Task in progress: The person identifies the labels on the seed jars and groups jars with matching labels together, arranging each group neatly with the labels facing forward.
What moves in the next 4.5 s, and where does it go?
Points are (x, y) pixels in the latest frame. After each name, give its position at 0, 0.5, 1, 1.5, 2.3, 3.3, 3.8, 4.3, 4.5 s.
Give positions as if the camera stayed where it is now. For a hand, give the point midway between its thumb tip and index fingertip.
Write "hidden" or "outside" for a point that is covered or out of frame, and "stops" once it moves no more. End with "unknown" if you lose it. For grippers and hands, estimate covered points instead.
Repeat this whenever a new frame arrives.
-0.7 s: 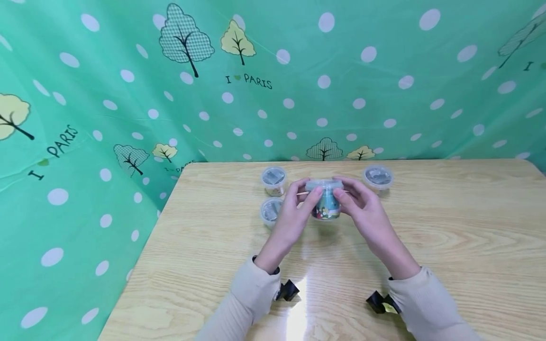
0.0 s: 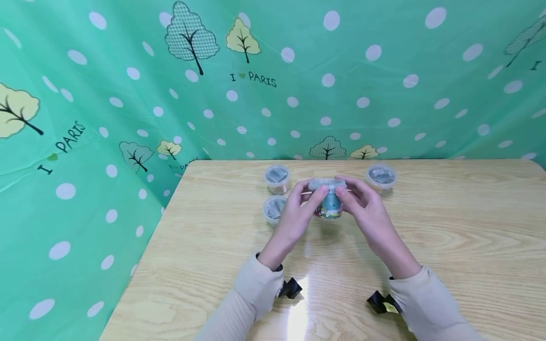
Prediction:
clear seed jar with teal label: (328, 198) (326, 197) (327, 197) (325, 197) (326, 198) (326, 197) (318, 201) (316, 207) (315, 208)
left hand: (320, 184) (320, 185) (319, 185) (319, 184) (319, 186) (315, 185) (306, 187) (304, 196) (303, 197)
right hand: (335, 183) (336, 182) (337, 184) (337, 183) (337, 184) (337, 182) (327, 187) (324, 196) (323, 198)

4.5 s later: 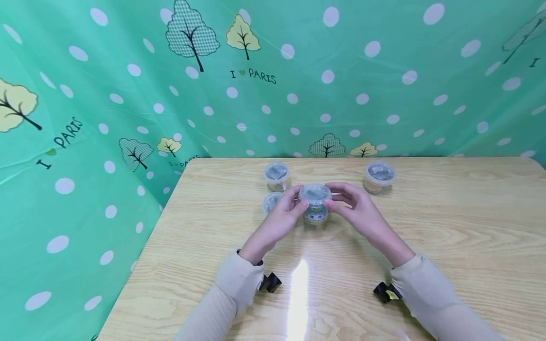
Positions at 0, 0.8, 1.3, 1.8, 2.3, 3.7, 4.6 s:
left hand: (302, 194) (307, 198) (309, 201) (310, 203) (314, 194) (357, 180) (370, 175)
right hand: (323, 194) (326, 200) (325, 203) (325, 204) (333, 196) (379, 184) (402, 172)

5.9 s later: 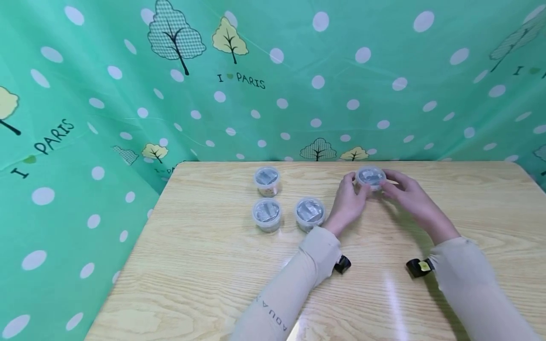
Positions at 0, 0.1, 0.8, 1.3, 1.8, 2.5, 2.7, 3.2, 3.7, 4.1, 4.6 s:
clear seed jar with orange label: (370, 181) (371, 181) (374, 169) (376, 164) (375, 163) (362, 176) (358, 179) (342, 185) (335, 192) (327, 201) (325, 203)
left hand: (360, 177) (360, 177) (365, 168) (366, 163) (365, 159) (350, 170) (346, 173) (330, 180) (321, 185) (313, 190) (310, 192)
right hand: (381, 174) (380, 174) (384, 164) (387, 159) (387, 159) (375, 172) (370, 176) (353, 178) (344, 182) (334, 186) (329, 187)

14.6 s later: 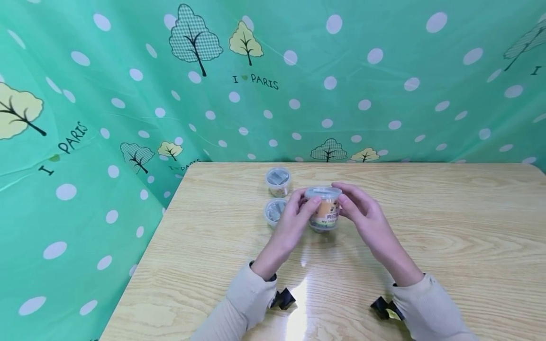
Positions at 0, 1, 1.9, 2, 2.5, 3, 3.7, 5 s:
clear seed jar with orange label: (324, 207) (324, 205) (325, 205) (324, 205) (319, 200) (315, 186) (314, 179) (318, 180)
right hand: (335, 190) (334, 191) (336, 192) (336, 192) (330, 189) (326, 177) (323, 172) (326, 176)

